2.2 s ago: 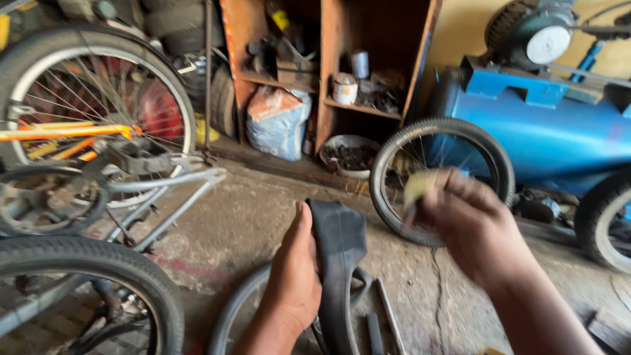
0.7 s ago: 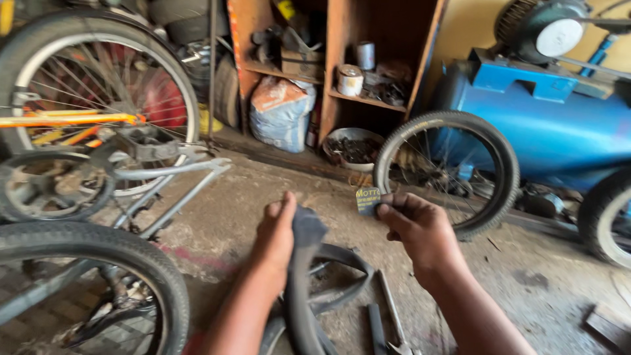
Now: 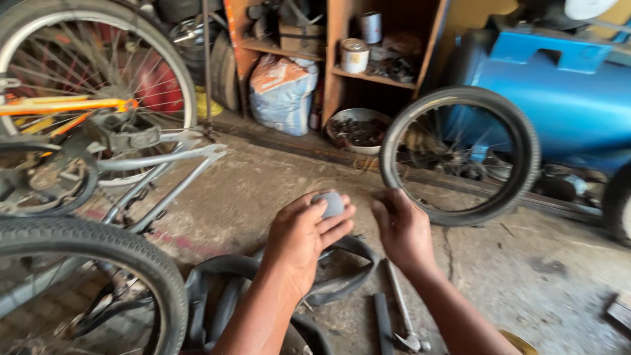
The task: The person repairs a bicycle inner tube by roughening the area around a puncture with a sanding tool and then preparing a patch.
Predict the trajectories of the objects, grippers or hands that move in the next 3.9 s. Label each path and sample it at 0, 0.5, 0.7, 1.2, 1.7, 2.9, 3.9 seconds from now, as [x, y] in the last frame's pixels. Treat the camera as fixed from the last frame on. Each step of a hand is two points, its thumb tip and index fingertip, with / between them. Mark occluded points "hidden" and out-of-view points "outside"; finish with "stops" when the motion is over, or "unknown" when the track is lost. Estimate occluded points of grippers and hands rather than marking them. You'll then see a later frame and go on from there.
small grey rubber patch: [329, 205] [331, 192] [327, 193] [282, 167] [295, 203] [333, 210] [345, 223]
black sanding stick with red end: [384, 325] [384, 325] [384, 325] [359, 209] [344, 266] [375, 267] [373, 269]
left hand: [319, 202]/[334, 196] [316, 196]/[330, 185] [313, 198]/[328, 190] [282, 182]/[295, 173] [285, 218]/[305, 200] [326, 233]/[339, 227] [336, 235]/[342, 230]
right hand: [374, 213]/[376, 206] [375, 315]/[386, 312] [379, 303]/[392, 298] [363, 182]/[359, 135] [350, 273]/[350, 194] [385, 238]/[377, 180] [386, 258]/[388, 197]

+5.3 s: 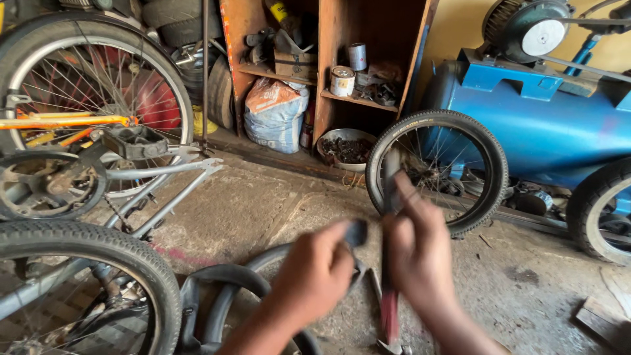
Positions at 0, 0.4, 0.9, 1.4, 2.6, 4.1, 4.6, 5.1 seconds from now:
small grey rubber patch: [356, 233] [372, 255] [385, 255] [404, 251] [382, 223] [385, 228] [377, 238] [385, 217]
black sanding stick with red end: [389, 247] [401, 230] [420, 236] [448, 233] [421, 259] [410, 276] [393, 279] [435, 256]
left hand: [348, 251]/[361, 236] [362, 274]/[378, 252] [372, 273]/[387, 247] [392, 268]/[408, 252] [376, 237]/[384, 241] [382, 242]/[397, 234] [377, 251]/[392, 236] [385, 235]/[393, 209]
right hand: [403, 213]/[384, 191] [409, 210]/[407, 175] [424, 212]/[420, 187] [457, 210]/[464, 169] [434, 230]/[425, 195] [426, 251]/[415, 223] [415, 261]/[410, 233] [435, 226]/[423, 217]

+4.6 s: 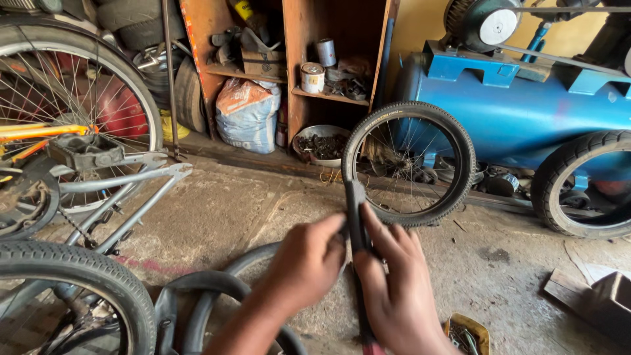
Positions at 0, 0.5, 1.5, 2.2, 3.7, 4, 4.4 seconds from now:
small grey rubber patch: [344, 227] [350, 205] [356, 273] [307, 197] [344, 219] [373, 259] hidden
black sanding stick with red end: [361, 266] [401, 240] [363, 240] [350, 263] [376, 257] [387, 216] [391, 230]
left hand: [344, 240]/[358, 224] [351, 223]/[358, 197] [344, 276]/[356, 275] [308, 208]/[320, 204] [339, 232]/[347, 225] [355, 264]/[365, 248] [363, 269]/[376, 255]
right hand: [381, 247]/[376, 219] [399, 210]/[388, 203] [365, 271]/[341, 227] [336, 246]/[340, 194] [374, 214]/[374, 178] [389, 185]/[391, 154] [393, 190]/[387, 179]

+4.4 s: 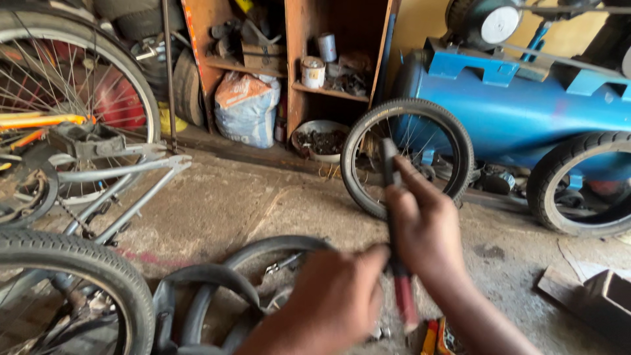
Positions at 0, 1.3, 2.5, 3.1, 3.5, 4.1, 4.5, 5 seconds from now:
small grey rubber patch: hidden [346, 219] [368, 237] [367, 230] [375, 240] [342, 220] [355, 235] [346, 211]
black sanding stick with red end: [396, 232] [367, 263] [382, 220] [396, 222] [394, 216] [373, 259] [385, 234] [411, 208]
left hand: [370, 271]/[382, 257] [348, 231]/[360, 227] [356, 251]/[357, 256] [358, 243]/[364, 250] [363, 256]/[366, 259] [340, 234]/[347, 237] [350, 250]/[354, 259] [347, 227]/[358, 222]
right hand: [399, 192]/[392, 181] [381, 237]/[379, 197] [392, 183]/[400, 152] [401, 183]/[407, 154] [404, 186]/[412, 154] [380, 210]/[382, 171] [396, 190]/[397, 150] [426, 172]/[415, 173]

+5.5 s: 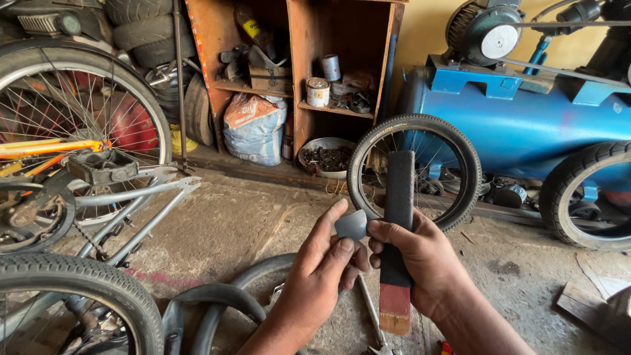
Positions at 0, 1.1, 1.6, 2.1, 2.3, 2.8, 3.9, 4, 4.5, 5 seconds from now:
small grey rubber patch: [351, 226] [327, 221] [338, 227] [352, 234] [357, 237] [342, 235] hidden hidden hidden [384, 271]
black sanding stick with red end: [397, 242] [400, 217] [375, 260] [377, 239] [389, 239] [384, 254] [356, 289] [385, 250] [396, 237] [404, 226]
left hand: [348, 240]/[346, 203] [325, 234]/[339, 219] [351, 265]/[362, 257] [357, 261]/[369, 248] [356, 254]/[368, 238] [339, 254]/[344, 226] [339, 248]/[348, 231] [364, 276]/[372, 248] [374, 288]/[380, 260] [365, 290]/[381, 284]
right hand: [372, 225]/[375, 205] [396, 194]/[384, 205] [375, 219]/[373, 189] [376, 200]/[376, 171] [389, 198]/[390, 166] [380, 208]/[387, 169] [363, 241]/[359, 212] [386, 208]/[387, 183] [396, 201]/[402, 169] [408, 183]/[406, 157]

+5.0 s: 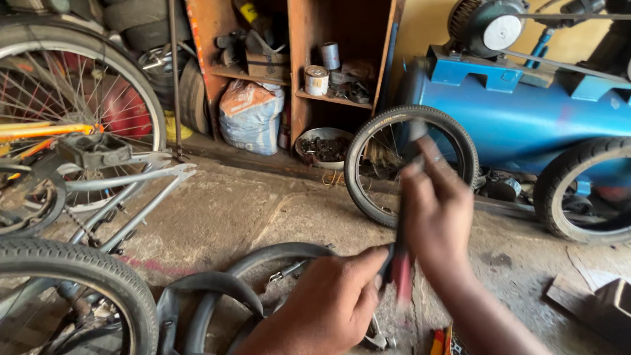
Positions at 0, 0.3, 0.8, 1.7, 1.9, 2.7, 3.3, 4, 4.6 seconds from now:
black rubber inner tube: [239, 289] [239, 289] [239, 289] [239, 289] [239, 289] [239, 289] [239, 289] [239, 289] [250, 280]
small grey rubber patch: [386, 258] hidden hidden [352, 246] [355, 252] [317, 206] [368, 242] [336, 213] [348, 216]
black sanding stick with red end: [407, 215] [354, 272] [365, 275] [422, 212] [393, 211] [379, 227] [406, 188] [376, 217] [384, 210]
left hand: [368, 276]/[384, 272] [342, 234]/[351, 231] [354, 248]/[363, 239] [342, 261]/[335, 192] [345, 269]/[335, 193] [319, 219]/[332, 208] [363, 261]/[375, 236] [267, 219]/[256, 212] [267, 306]/[260, 300]
right hand: [412, 171]/[410, 145] [350, 259]/[362, 213] [367, 243]/[360, 216] [405, 191]/[390, 180] [366, 232]/[366, 204] [370, 205]/[377, 182] [412, 161]/[415, 142] [347, 209]/[358, 193] [359, 212]/[373, 196]

